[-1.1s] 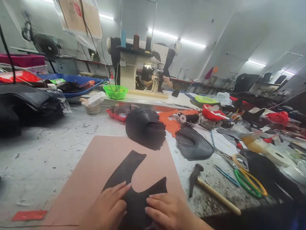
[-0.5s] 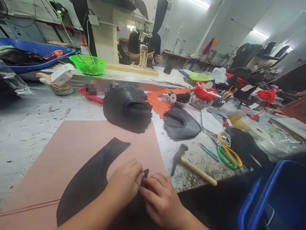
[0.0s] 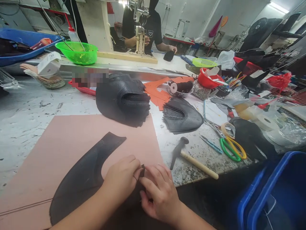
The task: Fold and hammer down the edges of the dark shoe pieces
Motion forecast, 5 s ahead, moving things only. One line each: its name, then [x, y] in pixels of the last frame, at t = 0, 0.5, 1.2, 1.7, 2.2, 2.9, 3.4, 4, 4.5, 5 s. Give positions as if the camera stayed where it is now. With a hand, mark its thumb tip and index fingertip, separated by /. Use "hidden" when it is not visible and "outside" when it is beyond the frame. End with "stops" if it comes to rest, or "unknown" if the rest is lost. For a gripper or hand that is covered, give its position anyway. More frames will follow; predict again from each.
black curved leather shoe piece: [86, 180] [84, 182] [88, 181] [90, 176] [91, 174] [91, 175] [89, 176] [88, 179] [83, 183] [86, 194]
hammer with wooden handle: [191, 160] [191, 160] [189, 163] [172, 159] [170, 155] [160, 162] [156, 167] [150, 163] [143, 173] [137, 175]
left hand: [136, 166]/[135, 175] [127, 176]/[133, 179] [136, 168]/[143, 167] [134, 173]/[144, 173] [131, 170]/[139, 176] [125, 175]/[131, 182] [119, 178]/[123, 188] [110, 184]/[117, 192] [105, 187]/[111, 196] [97, 193]/[105, 200]
right hand: [145, 189]/[140, 180] [141, 187]/[134, 172] [175, 160]/[167, 160] [158, 158]/[154, 162] [160, 157]/[157, 159] [149, 162]/[147, 163] [145, 164]/[141, 165] [140, 168]/[136, 171] [131, 174]/[127, 177] [124, 176]/[120, 180]

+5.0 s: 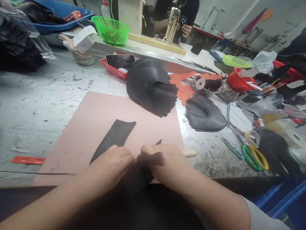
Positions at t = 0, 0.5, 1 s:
black curved leather shoe piece: [117, 163] [117, 171] [118, 183]
hammer with wooden handle: [160, 157] [152, 158] [156, 140]
left hand: [126, 164]/[133, 171] [118, 166]/[127, 173] [120, 159]/[122, 165]
right hand: [153, 155]/[149, 158] [147, 159]/[141, 161] [145, 143]/[139, 143]

